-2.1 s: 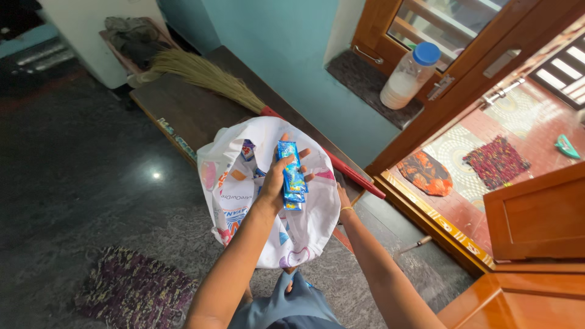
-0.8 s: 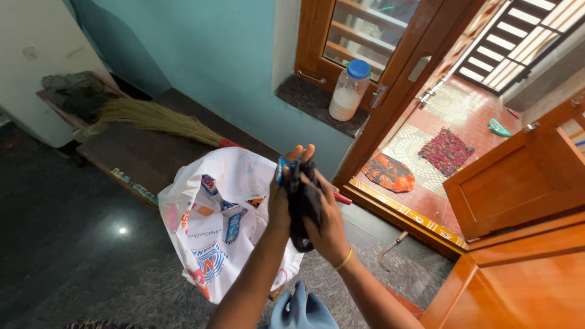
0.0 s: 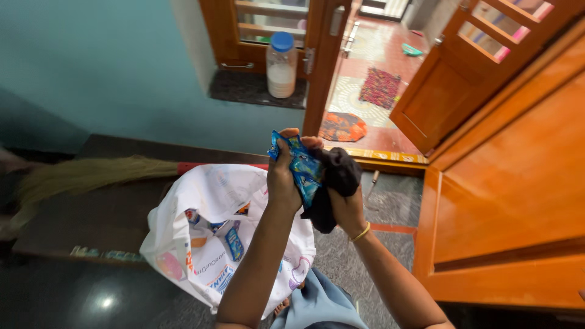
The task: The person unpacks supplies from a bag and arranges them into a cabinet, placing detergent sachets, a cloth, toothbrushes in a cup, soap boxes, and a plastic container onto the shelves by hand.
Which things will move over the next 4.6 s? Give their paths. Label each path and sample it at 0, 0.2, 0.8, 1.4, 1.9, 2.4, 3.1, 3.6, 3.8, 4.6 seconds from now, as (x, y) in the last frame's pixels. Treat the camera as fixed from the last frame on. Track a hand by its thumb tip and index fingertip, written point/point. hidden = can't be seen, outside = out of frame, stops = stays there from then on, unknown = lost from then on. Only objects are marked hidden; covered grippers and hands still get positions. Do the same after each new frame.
bunch of blue detergent sachets: (299, 166) (308, 172) (430, 221) outside outside outside outside outside outside outside
black cloth: (333, 185) (388, 182) (459, 295) outside outside outside outside outside outside outside
left hand: (278, 140)/(295, 132) (286, 147)/(297, 137) (440, 191)/(440, 160) outside outside outside outside outside outside outside
right hand: (324, 186)/(325, 165) (387, 177)/(389, 167) (455, 294)/(467, 272) outside outside outside outside outside outside outside

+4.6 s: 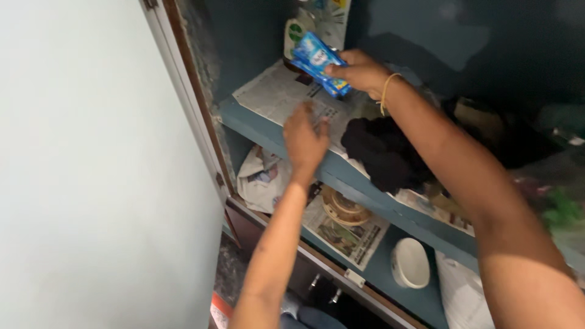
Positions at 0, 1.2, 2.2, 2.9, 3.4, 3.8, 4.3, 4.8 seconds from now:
bunch of blue detergent sachets: (320, 64) (312, 97) (320, 87) (311, 92) (304, 101) (304, 101) (304, 101) hidden
black cloth: (388, 153) (388, 153) (388, 153) (388, 153) (388, 153) (355, 164) outside outside
left hand: (321, 118)/(303, 101) (325, 123)/(320, 119) (330, 126)/(316, 111) (333, 131)/(316, 112) (322, 134)/(318, 123) (315, 182)/(322, 170) (261, 320)/(227, 282) outside
right hand: (326, 71)/(325, 70) (324, 91)/(319, 85) (326, 75)/(324, 70) (317, 97)/(316, 86) (327, 109)/(337, 108) (341, 172)/(333, 145) (271, 263)/(256, 242) outside

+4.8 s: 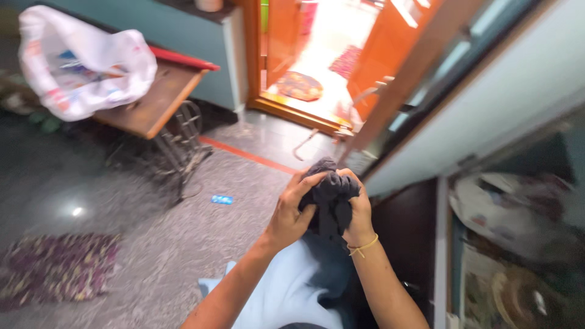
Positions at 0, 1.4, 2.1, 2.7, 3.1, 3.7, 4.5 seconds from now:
black cloth: (329, 196) (132, 67) (160, 40) (106, 13) stops
white printed shopping bag: (87, 66) (87, 66) (99, 65) (97, 58) (115, 70) (64, 39) (68, 48)
left hand: (313, 208)/(327, 174) (144, 107)/(142, 88) (103, 55)/(105, 48) (41, 12)/(45, 11) (47, 21)/(54, 9) (44, 10)/(50, 1) (34, 14)/(44, 11)
right hand: (339, 189)/(334, 185) (172, 80)/(175, 71) (183, 70)/(183, 76) (121, 82)/(113, 68) (138, 28)/(137, 19) (96, 81)/(86, 70) (110, 72)/(111, 67)

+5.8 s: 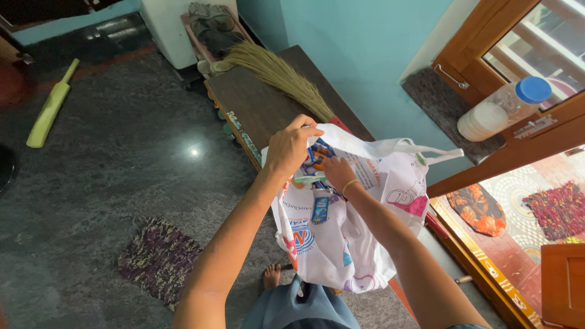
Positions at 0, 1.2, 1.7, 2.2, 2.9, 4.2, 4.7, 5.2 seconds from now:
white printed shopping bag: (347, 210) (344, 180) stops
white plastic cup: hidden (390, 196) (415, 232) (457, 285) outside hidden hidden hidden
bunch of toothbrushes: (311, 178) (487, 165) (443, 195) (534, 315) hidden hidden hidden hidden
left hand: (304, 138)/(321, 132) (384, 189)/(379, 183) (415, 225)/(423, 193) (441, 271)/(460, 262) outside unknown
right hand: (329, 171)/(328, 167) (441, 174)/(441, 169) (405, 193)/(426, 185) (505, 285)/(537, 292) outside unknown

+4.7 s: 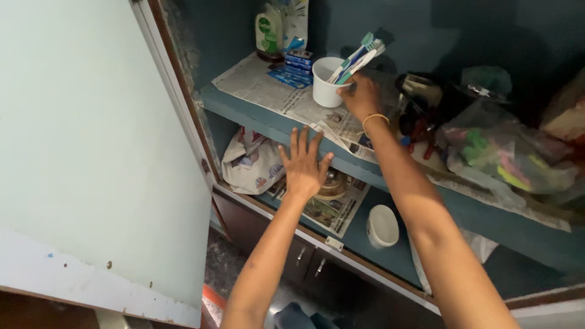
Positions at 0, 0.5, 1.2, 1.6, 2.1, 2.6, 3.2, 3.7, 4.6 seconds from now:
white plastic cup: (331, 82) (315, 76) (315, 76) hidden hidden hidden hidden hidden hidden
bunch of toothbrushes: (356, 60) (342, 55) (342, 55) hidden hidden hidden hidden hidden hidden
left hand: (331, 155)/(319, 133) (325, 148)/(313, 126) (221, 249)/(216, 234) outside unknown
right hand: (339, 91)/(345, 82) (333, 99)/(340, 81) (206, 248)/(199, 242) outside unknown

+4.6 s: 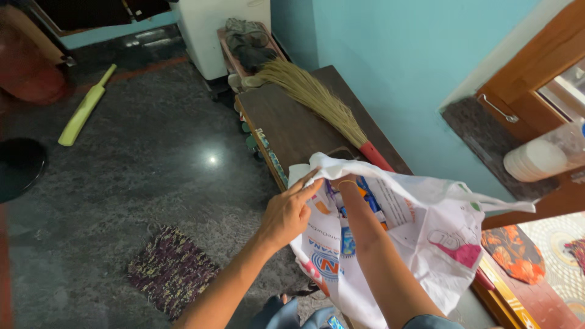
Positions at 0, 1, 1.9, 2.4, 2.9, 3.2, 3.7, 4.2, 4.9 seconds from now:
white printed shopping bag: (384, 238) (383, 242) (372, 247) stops
clear silvery packet: hidden (352, 185) (373, 199) (339, 208) (329, 207) (328, 211) (349, 211) (414, 227) outside
small light blue packet: (347, 241) (347, 241) (347, 241) (347, 241) (348, 238) (369, 206) (374, 211) outside outside
left hand: (304, 204)/(319, 175) (312, 203)/(323, 173) (353, 205)/(361, 196) (343, 199)/(346, 192) (332, 190)/(334, 181) (332, 192)/(335, 186) (358, 190)/(357, 194) (432, 251)/(434, 252) outside
right hand: (326, 172)/(333, 160) (352, 185)/(351, 188) (380, 202)/(379, 201) (365, 206)/(362, 202) (342, 254)/(352, 227) (377, 215)/(378, 209) (351, 244)/(348, 227) (446, 250)/(423, 232) outside

